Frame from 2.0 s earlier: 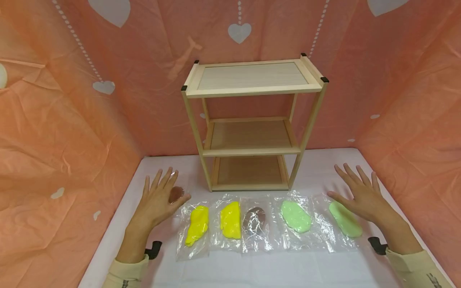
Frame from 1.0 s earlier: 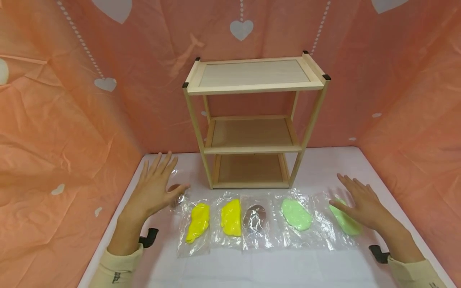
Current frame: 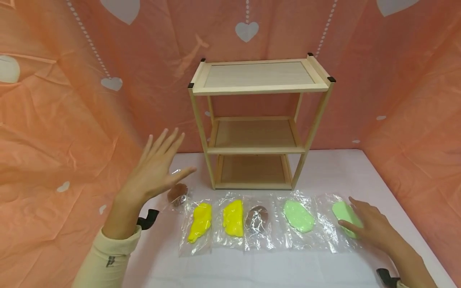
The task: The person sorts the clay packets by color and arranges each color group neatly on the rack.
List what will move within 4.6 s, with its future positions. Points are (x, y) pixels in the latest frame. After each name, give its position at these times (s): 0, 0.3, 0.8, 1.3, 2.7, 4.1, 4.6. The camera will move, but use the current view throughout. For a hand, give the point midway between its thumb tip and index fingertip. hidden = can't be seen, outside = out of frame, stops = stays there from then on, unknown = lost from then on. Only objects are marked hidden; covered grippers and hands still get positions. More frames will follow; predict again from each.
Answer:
green clay in clear plastic bag: (345, 218) (345, 218) (345, 218) (347, 218) (338, 202) (339, 178) (332, 180)
left hand: (186, 151) (192, 146) (197, 136) (201, 137) stops
right hand: (343, 211) (346, 215) (350, 225) (350, 231) (345, 205) (349, 186) (346, 192)

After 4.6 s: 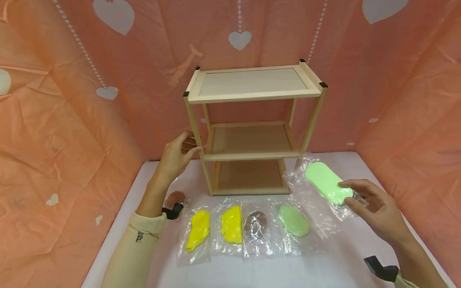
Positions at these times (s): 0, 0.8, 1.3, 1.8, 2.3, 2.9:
green clay in clear plastic bag: (326, 182) (309, 172) (297, 154) (293, 126) (296, 91) (300, 59)
right hand: (342, 194) (326, 188) (314, 169) (311, 140) (312, 104) (311, 72)

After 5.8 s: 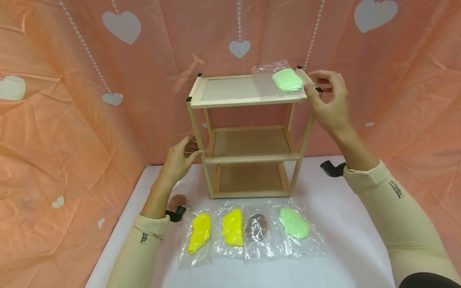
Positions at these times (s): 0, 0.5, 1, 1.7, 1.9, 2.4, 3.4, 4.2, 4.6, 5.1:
right hand: (306, 81) (327, 101) (327, 140) (309, 189) (307, 197) (303, 215) (309, 230) (308, 227) (306, 230) (307, 231)

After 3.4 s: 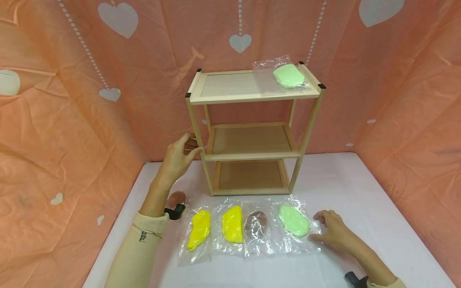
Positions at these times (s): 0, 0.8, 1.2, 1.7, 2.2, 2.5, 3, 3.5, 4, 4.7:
right hand: (309, 228) (308, 225) (306, 228) (306, 229) (307, 219) (306, 219) (301, 218) (297, 218) stops

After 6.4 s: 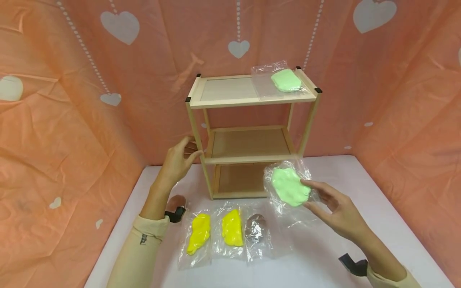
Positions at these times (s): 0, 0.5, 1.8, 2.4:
green clay in clear plastic bag: (290, 186) (280, 171) (258, 105) (251, 80)
right hand: (302, 196) (296, 182) (273, 118) (262, 89)

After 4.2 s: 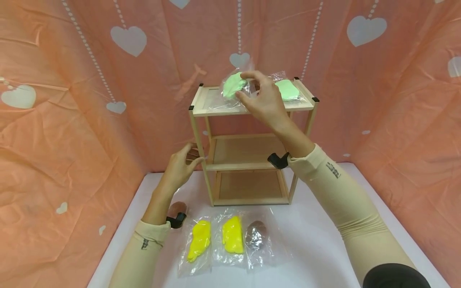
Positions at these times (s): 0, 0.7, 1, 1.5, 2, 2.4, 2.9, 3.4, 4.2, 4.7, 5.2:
green clay in clear plastic bag: (233, 85) (230, 91) stops
right hand: (236, 85) (238, 92) (237, 94) (242, 87) (254, 105) (260, 130) (270, 160) (276, 186) (275, 217) (274, 232) (274, 241)

